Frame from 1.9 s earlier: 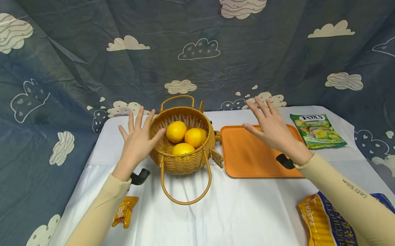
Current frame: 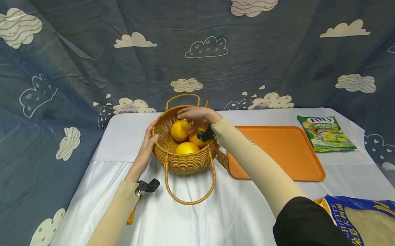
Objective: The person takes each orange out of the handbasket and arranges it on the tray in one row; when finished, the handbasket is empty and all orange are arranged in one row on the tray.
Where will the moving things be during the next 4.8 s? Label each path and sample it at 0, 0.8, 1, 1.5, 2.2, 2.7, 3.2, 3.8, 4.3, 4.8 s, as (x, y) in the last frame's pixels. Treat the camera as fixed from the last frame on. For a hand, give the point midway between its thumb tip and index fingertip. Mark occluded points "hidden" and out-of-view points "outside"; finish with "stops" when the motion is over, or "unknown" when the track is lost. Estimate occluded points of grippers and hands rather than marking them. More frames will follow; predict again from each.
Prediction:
orange: (180, 131) (178, 132) (177, 133) (176, 133) (181, 127) (210, 114) (244, 126) (245, 143) stops
right hand: (184, 116) (178, 126) (178, 125) (176, 128) (183, 123) (216, 110) (250, 122) (250, 140) (251, 142) (255, 140)

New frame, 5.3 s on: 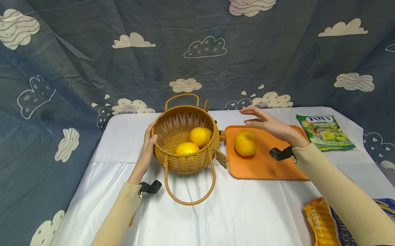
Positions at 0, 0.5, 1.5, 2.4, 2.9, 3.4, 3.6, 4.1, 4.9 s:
orange: (187, 150) (187, 150) (187, 150) (184, 149) (181, 138) (182, 125) (185, 121) (206, 112) (254, 119)
right hand: (247, 118) (210, 106) (182, 136) (183, 148) (182, 134) (185, 119) (190, 115) (215, 105) (264, 112)

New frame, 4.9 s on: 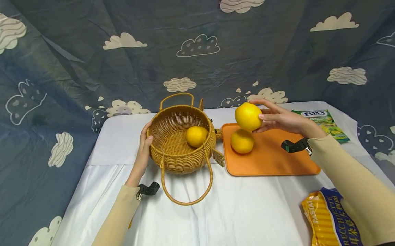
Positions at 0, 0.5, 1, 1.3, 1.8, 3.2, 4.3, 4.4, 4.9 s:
orange: (249, 117) (266, 129) (265, 139) (264, 140) (262, 139) stops
right hand: (259, 110) (276, 120) (274, 130) (273, 133) (273, 132) (247, 111) (187, 117) (186, 118) (180, 126)

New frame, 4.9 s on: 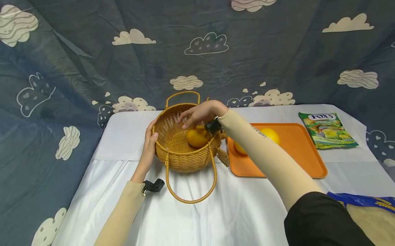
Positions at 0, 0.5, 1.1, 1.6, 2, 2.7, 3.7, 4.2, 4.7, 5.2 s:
orange: (198, 137) (197, 137) (194, 136) (192, 136) (187, 137) (185, 131) (186, 118) (216, 110) (252, 115) hidden
right hand: (186, 124) (191, 129) (186, 129) (185, 127) (184, 128) (182, 127) (188, 112) (222, 106) (260, 111) unknown

